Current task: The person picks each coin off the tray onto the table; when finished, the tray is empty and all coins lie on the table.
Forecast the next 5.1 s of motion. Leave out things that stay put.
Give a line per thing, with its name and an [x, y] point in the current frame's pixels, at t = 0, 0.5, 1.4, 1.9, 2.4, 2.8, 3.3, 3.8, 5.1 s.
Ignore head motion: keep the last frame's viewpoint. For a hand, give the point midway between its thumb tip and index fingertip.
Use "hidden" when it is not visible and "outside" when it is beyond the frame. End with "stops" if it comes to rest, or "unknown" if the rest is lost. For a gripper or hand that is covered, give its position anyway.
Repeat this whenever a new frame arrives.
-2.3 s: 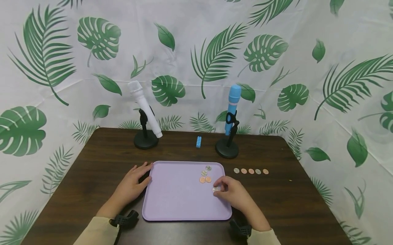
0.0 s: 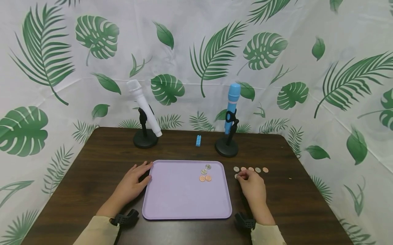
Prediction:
copper coin: [208, 178] [208, 178] [208, 178] [212, 186] [213, 185] [214, 186] [215, 187] [245, 170] [244, 177]
right hand: [240, 176] [245, 169] [213, 177] [212, 185] [214, 186] [215, 187] [216, 186] [247, 171] [251, 173]

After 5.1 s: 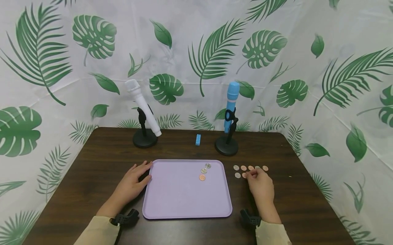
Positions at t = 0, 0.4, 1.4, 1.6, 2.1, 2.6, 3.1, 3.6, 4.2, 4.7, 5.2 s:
copper coin: [202, 178] [202, 178] [209, 190] [210, 190] [212, 189] [213, 189] [212, 189] [214, 187] [242, 168] [257, 173] [252, 176]
right hand: [251, 172] [233, 166] [210, 187] [211, 188] [213, 189] [213, 190] [213, 190] [215, 186] [245, 169] [261, 171] [255, 176]

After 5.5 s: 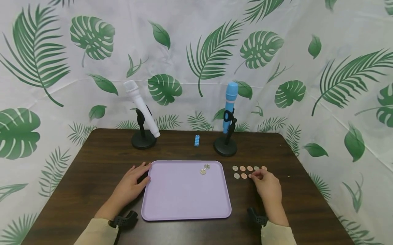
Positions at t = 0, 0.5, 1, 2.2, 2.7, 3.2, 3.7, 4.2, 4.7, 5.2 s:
silver coin: [203, 171] [203, 171] [203, 171] [200, 191] [202, 196] [207, 196] [229, 174] [262, 168] [260, 175] [258, 176]
right hand: [255, 176] [259, 171] [229, 165] [204, 192] [204, 197] [208, 193] [232, 175] [264, 170] [262, 177] [263, 178]

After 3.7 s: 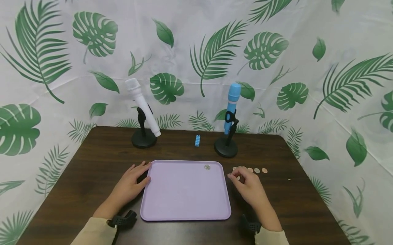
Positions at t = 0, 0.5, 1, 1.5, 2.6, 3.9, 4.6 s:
silver coin: [230, 175] [262, 170] [260, 177] [259, 178] hidden [259, 178] [259, 178]
silver coin: [207, 167] [207, 167] [207, 167] [207, 167] [207, 167] [205, 189] [207, 188]
right hand: [232, 177] [265, 172] [263, 179] [264, 180] [244, 163] [206, 187] [207, 189]

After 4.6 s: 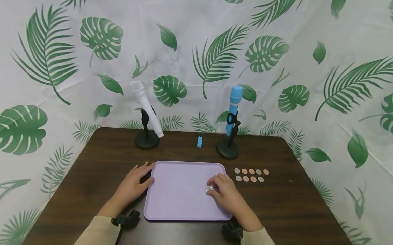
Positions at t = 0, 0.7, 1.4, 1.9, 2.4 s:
silver coin: [209, 189] [210, 191] [213, 193] [228, 176] [267, 177]
right hand: [209, 190] [212, 191] [214, 193] [231, 177] [272, 176]

